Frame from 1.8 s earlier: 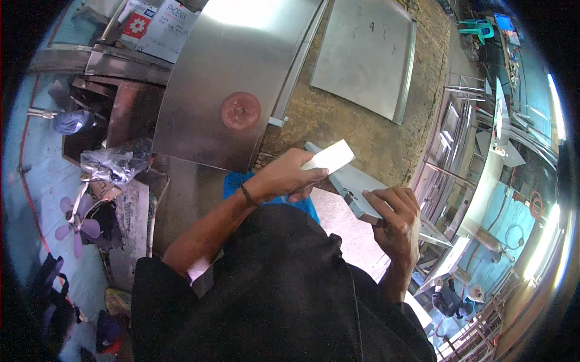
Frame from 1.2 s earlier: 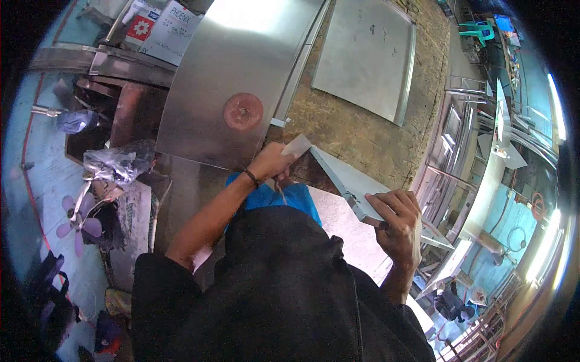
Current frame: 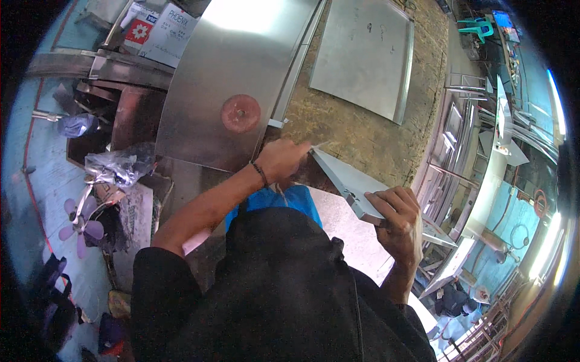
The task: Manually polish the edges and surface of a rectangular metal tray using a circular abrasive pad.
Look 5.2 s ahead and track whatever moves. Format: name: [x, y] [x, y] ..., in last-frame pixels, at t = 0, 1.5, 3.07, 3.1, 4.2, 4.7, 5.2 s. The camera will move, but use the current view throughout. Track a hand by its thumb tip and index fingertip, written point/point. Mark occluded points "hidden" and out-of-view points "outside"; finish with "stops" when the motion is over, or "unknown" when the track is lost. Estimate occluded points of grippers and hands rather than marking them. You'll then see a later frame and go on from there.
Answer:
small flat metal scraper plate: [314, 148] [303, 152] [295, 144] [295, 145] [285, 150] [293, 140] [294, 147]
left hand: [297, 156]/[301, 150] [300, 165]/[302, 157] [294, 166]/[282, 158] [293, 166]/[281, 155] [330, 180]/[327, 167] [287, 154]/[278, 141] [289, 158]/[283, 149]
right hand: [376, 217]/[369, 195] [370, 213]/[372, 194] [377, 208]/[373, 192] [377, 207]/[373, 191] [380, 202]/[377, 187] stops

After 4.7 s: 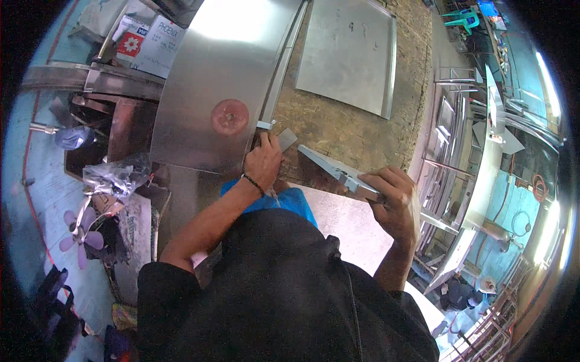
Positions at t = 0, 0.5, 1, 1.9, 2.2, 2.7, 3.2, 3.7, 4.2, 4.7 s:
small flat metal scraper plate: [284, 141] [285, 147] [317, 194] [316, 192] [318, 200] [319, 195] stops
left hand: [279, 155]/[269, 143] [280, 158]/[274, 150] [316, 203]/[314, 189] [322, 195]/[320, 184] [323, 205]/[322, 194] [322, 202]/[321, 192] [324, 201]/[323, 188] [328, 196]/[325, 183] [329, 195]/[326, 182] [327, 201]/[325, 188]
right hand: [368, 196]/[364, 178] [369, 192]/[365, 176] [373, 189]/[369, 173] stops

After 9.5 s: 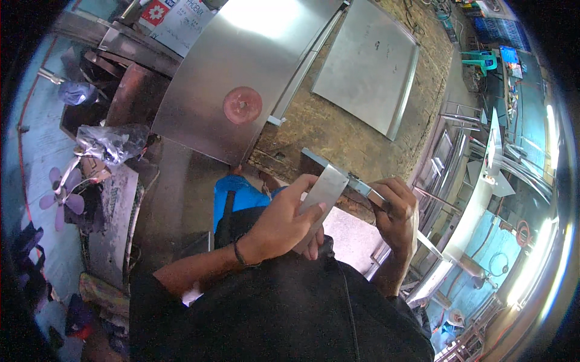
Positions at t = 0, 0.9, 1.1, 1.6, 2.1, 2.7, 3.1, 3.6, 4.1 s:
rectangular metal tray: [351, 181] [348, 180] [349, 179] [349, 180] [349, 181] [344, 179] [345, 182] [347, 183] [339, 179]
small flat metal scraper plate: [322, 198] [317, 196] [320, 198] [320, 195] [322, 193] [289, 140] [275, 142] stops
left hand: [328, 204]/[328, 191] [324, 203]/[323, 189] [325, 205]/[324, 191] [325, 201]/[324, 188] [323, 200]/[323, 188] [280, 146]/[276, 141] [327, 174]/[330, 159] [332, 175]/[330, 167] [309, 160]/[307, 159]

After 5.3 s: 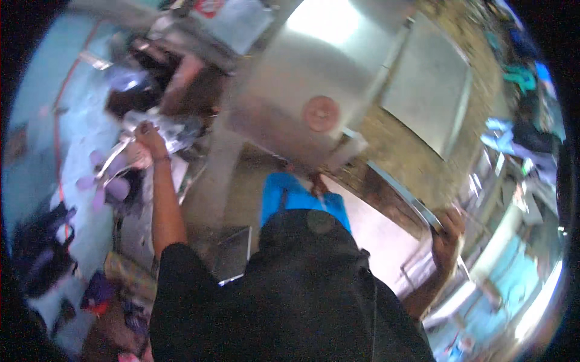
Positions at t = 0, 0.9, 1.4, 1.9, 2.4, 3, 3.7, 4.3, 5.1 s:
small flat metal scraper plate: [345, 153] [348, 142] [347, 143] [359, 160] [385, 210] [390, 212] [391, 210] stops
left hand: [138, 127]/[135, 127] [334, 159]/[336, 144] [334, 156]/[333, 145] [351, 169]/[348, 157] [386, 220]/[384, 199] [390, 223]/[386, 191] [393, 220]/[389, 191] [394, 219]/[391, 189] [396, 215]/[395, 187]

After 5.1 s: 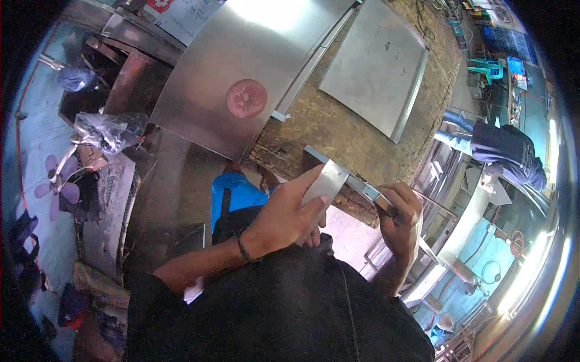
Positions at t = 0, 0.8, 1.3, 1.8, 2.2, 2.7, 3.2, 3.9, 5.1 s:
rectangular metal tray: [352, 181] [348, 178] [349, 181] [352, 186] [350, 182] [385, 209] [416, 226] [393, 204] [394, 197]
small flat metal scraper plate: [323, 192] [289, 142] [280, 137] stops
strip of protective plastic film: hidden hidden [329, 165] [339, 172] [324, 162] [299, 143] [258, 106] [130, 116] [114, 137]
left hand: [326, 200]/[328, 171] [284, 153]/[279, 147] [313, 156]/[311, 146] [338, 175]/[333, 168] [310, 156]/[304, 153] [268, 122]/[262, 118] [250, 97]/[243, 96] [112, 131]/[115, 126] [106, 132]/[107, 132]
right hand: [377, 204]/[377, 191] [378, 206]/[376, 190] [375, 208]/[374, 192] [374, 210]/[372, 193] [377, 213]/[375, 196] [418, 246]/[416, 224] [451, 262]/[448, 247] [420, 197]/[420, 190] [422, 190]/[429, 186]

